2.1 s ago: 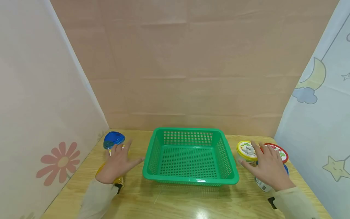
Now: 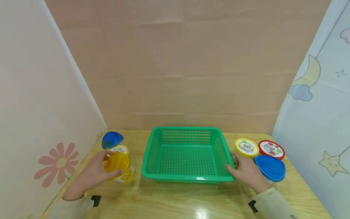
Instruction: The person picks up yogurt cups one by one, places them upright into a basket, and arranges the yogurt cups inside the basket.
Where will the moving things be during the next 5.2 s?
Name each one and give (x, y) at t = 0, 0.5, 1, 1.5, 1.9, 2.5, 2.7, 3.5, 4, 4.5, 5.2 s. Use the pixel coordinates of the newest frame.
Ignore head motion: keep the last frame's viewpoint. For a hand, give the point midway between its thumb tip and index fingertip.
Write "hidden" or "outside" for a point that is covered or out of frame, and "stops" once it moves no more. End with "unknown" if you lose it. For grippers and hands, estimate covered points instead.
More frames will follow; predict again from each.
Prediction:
yogurt cup with orange-yellow lid: (120, 167) (127, 150) (143, 136) (157, 131) (163, 133) (166, 140) stops
left hand: (118, 164) (126, 147) (142, 133) (157, 127) (166, 129) (169, 137) (169, 140) (168, 140) (168, 137) (158, 133) (128, 154)

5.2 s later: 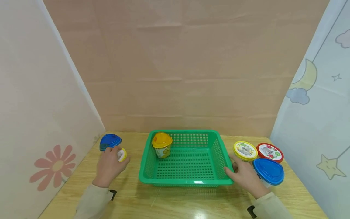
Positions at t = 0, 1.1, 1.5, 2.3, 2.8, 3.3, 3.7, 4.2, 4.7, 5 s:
yogurt cup with yellow-rimmed koala lid: (119, 158) (117, 160) (116, 160) (120, 163) (125, 156) (132, 147) (143, 146) (154, 149) (157, 156) (158, 158)
left hand: (125, 156) (114, 161) (114, 160) (118, 161) (123, 155) (131, 147) (142, 146) (153, 148) (158, 154) (159, 159)

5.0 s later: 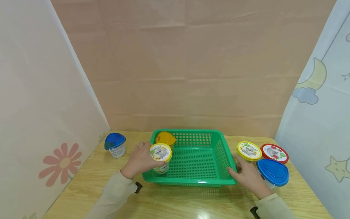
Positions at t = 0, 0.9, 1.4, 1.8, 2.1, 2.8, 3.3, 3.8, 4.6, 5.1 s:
yogurt cup with yellow-rimmed koala lid: (161, 158) (165, 162) stops
left hand: (161, 158) (165, 163) (165, 164) (166, 165) (166, 165) (142, 139) (121, 134) (116, 139) stops

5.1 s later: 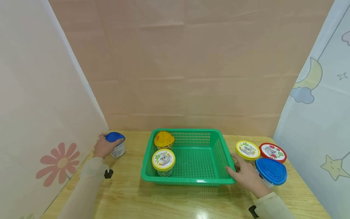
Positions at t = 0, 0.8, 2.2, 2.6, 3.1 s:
yogurt cup with blue lid: (116, 144) (126, 139) (152, 126) (163, 125) (176, 127)
left hand: (114, 138) (124, 132) (152, 120) (163, 119) (178, 121)

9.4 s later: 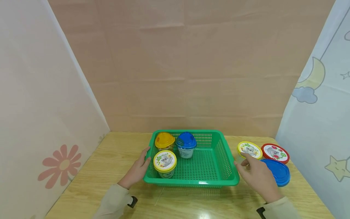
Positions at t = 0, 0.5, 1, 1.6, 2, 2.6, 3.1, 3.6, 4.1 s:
yogurt cup with blue lid: (277, 173) (277, 173) (277, 173) (270, 174) (269, 174) (268, 171) (265, 161) (253, 151) (234, 144)
right hand: (241, 160) (259, 161) (271, 163) (282, 171) (282, 172) (282, 168) (277, 160) (263, 147) (242, 139)

